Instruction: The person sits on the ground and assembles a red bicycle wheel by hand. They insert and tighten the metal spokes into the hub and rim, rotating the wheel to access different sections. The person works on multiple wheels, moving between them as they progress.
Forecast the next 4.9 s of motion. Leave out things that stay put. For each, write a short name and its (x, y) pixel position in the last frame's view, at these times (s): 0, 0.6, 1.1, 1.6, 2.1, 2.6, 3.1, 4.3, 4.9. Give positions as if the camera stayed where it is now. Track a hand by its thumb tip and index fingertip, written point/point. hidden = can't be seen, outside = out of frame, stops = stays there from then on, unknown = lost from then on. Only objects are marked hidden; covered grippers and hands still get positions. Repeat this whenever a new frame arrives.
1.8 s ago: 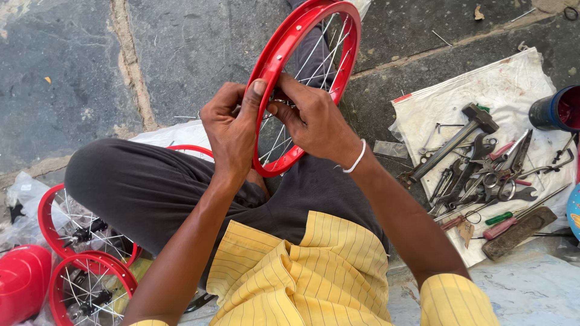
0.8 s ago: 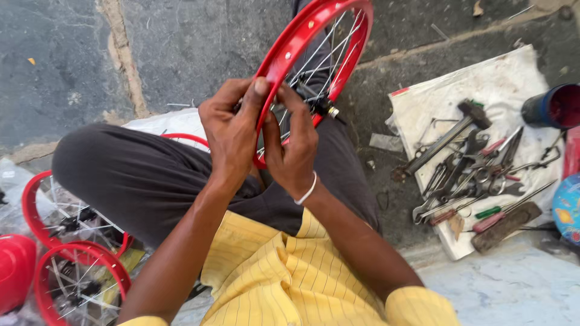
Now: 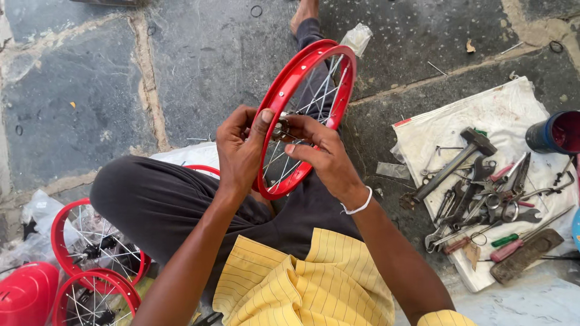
left hand: (269, 112)/(270, 124) (271, 119)/(270, 133) (272, 117)/(274, 126) (274, 119)/(266, 127) (274, 122)/(279, 131) (271, 106)/(270, 92) (265, 112)/(267, 96) (263, 110)/(269, 113) (266, 107)/(271, 113)
right hand: (293, 147)/(284, 121) (285, 137)/(271, 118) (280, 129)/(289, 123) (288, 140)/(272, 131) (277, 151)/(285, 123) (278, 142)/(280, 123) (280, 128)/(286, 108) (275, 130)/(280, 113) (273, 129)/(280, 105)

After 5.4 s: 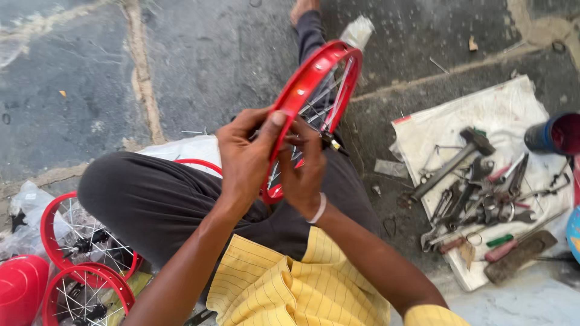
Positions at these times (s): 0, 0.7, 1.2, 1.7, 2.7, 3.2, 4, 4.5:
small round metal spoke wrench: hidden (298, 125) (289, 127) hidden hidden hidden (284, 134) (279, 127)
left hand: (280, 104)/(282, 101) (284, 108)/(276, 115) (277, 110)/(278, 114) (287, 108)/(289, 113) (280, 110)/(267, 115) (289, 117)/(285, 119) (274, 116)/(269, 129) (264, 113)/(268, 123)
right hand: (283, 131)/(295, 108) (294, 126)/(293, 106) (285, 122)/(294, 118) (287, 134)/(296, 125) (288, 137)/(287, 110) (286, 142)/(298, 120) (288, 142)/(271, 116) (275, 128)/(285, 122)

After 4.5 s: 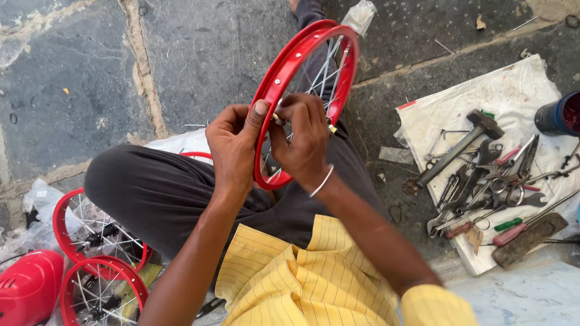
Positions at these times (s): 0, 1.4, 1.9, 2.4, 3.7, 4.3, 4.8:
red spoked bicycle wheel: (304, 102) (303, 112) (303, 111) (299, 111) (297, 120) (296, 110) (299, 109)
small round metal spoke wrench: (277, 119) (273, 132) (271, 126) (269, 118) hidden (280, 117) (284, 115)
left hand: (260, 105)/(265, 115) (273, 93)/(275, 86) (258, 102)/(256, 94) (261, 102)/(268, 101) (264, 85)/(272, 100) (259, 110)/(255, 119) (268, 105)/(270, 109)
right hand: (273, 119)/(283, 113) (275, 140)/(277, 134) (268, 129)/(267, 96) (263, 122)/(271, 110) (264, 134)/(270, 119) (277, 139)/(276, 109) (274, 118)/(282, 102)

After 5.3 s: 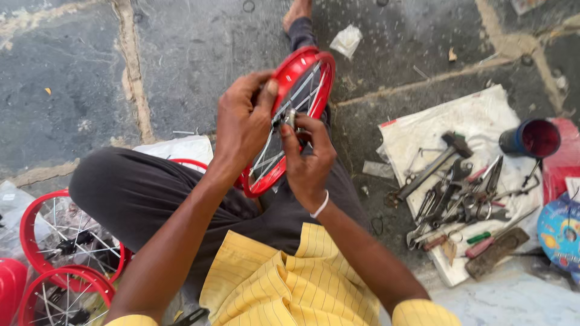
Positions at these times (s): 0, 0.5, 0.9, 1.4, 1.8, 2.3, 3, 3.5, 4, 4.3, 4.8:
red spoked bicycle wheel: (290, 120) (312, 107) (306, 111) (309, 111) (310, 110) (317, 108) (312, 99) (320, 120) (307, 120) (308, 117) (308, 112)
small round metal spoke wrench: (289, 120) (287, 118) (285, 117) (283, 115) hidden hidden hidden (310, 125) (287, 125) (288, 121) (282, 125)
left hand: (272, 82)/(274, 75) (279, 105)/(272, 83) (272, 102)/(263, 109) (273, 103)/(265, 108) (275, 101)/(275, 115) (274, 94)/(272, 108) (271, 102)/(273, 108) (297, 103)/(280, 133) (278, 111)/(277, 126) (276, 111)/(273, 116) (270, 107)/(268, 122)
right hand: (288, 126)/(296, 120) (279, 127)/(280, 111) (275, 122)/(277, 107) (285, 117)/(275, 104) (275, 135)/(281, 112) (283, 119)/(293, 102) (276, 131)/(287, 111) (310, 139)/(319, 124) (281, 138)/(279, 125) (288, 132)/(293, 127) (279, 131)/(264, 115)

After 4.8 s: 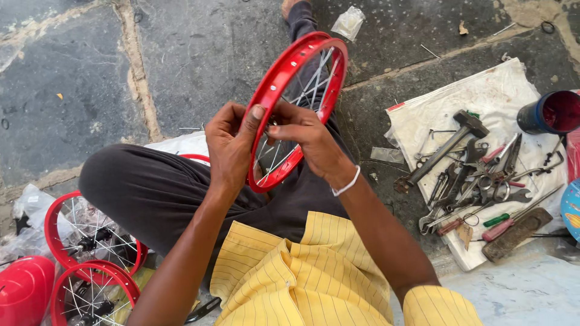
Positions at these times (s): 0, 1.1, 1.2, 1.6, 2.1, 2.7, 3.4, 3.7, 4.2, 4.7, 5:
red spoked bicycle wheel: (296, 110) (306, 109) (310, 113) (308, 106) (321, 105) (315, 109) (296, 120) (315, 115) (347, 129) (349, 120) (349, 122)
small round metal spoke wrench: (271, 125) hidden hidden hidden hidden hidden hidden (367, 96) (387, 90) (410, 83) (406, 87)
left hand: (257, 108)/(258, 123) (283, 136)/(285, 135) (290, 142)/(286, 150) (287, 130)/(283, 121) (327, 141)/(304, 95) (315, 129)/(295, 94) (304, 101)/(289, 69) (296, 100)/(286, 72) (336, 155)/(301, 137) (309, 101)/(307, 132) (308, 106)/(304, 137)
right hand: (268, 131)/(253, 116) (288, 155)/(302, 128) (284, 166)/(280, 145) (296, 149)/(296, 141) (321, 123)/(318, 110) (304, 123)/(315, 104) (322, 100)/(311, 99) (387, 93)/(372, 100) (409, 95)/(389, 95) (431, 70)/(411, 86) (427, 76)/(409, 92)

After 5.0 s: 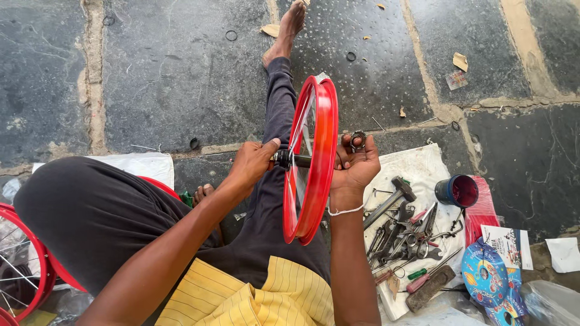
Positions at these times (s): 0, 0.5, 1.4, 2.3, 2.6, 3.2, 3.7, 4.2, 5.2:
red spoked bicycle wheel: (310, 159) (307, 167) (405, 136) stops
red spoked bicycle wheel: (156, 186) (156, 186) (156, 186) (102, 209) (173, 161) (227, 171) (225, 173) (227, 160) (225, 161)
small round metal spoke wrench: (358, 140) (366, 143) hidden hidden hidden (269, 160) (271, 159) hidden hidden
left hand: (277, 140)/(268, 166) (260, 128)/(267, 122) outside (84, 200)/(85, 210) (152, 168)/(158, 177) (204, 184)/(187, 182) (193, 181)/(194, 191) (190, 163)/(179, 164) (203, 181)/(189, 176)
right hand: (373, 135)/(360, 145) (380, 136)/(365, 144) (269, 105)/(268, 111) (384, 170)/(383, 170) (292, 166)/(289, 165) (270, 156)/(277, 164) (265, 160)/(272, 156) (263, 164)/(272, 159) (248, 149)/(258, 139)

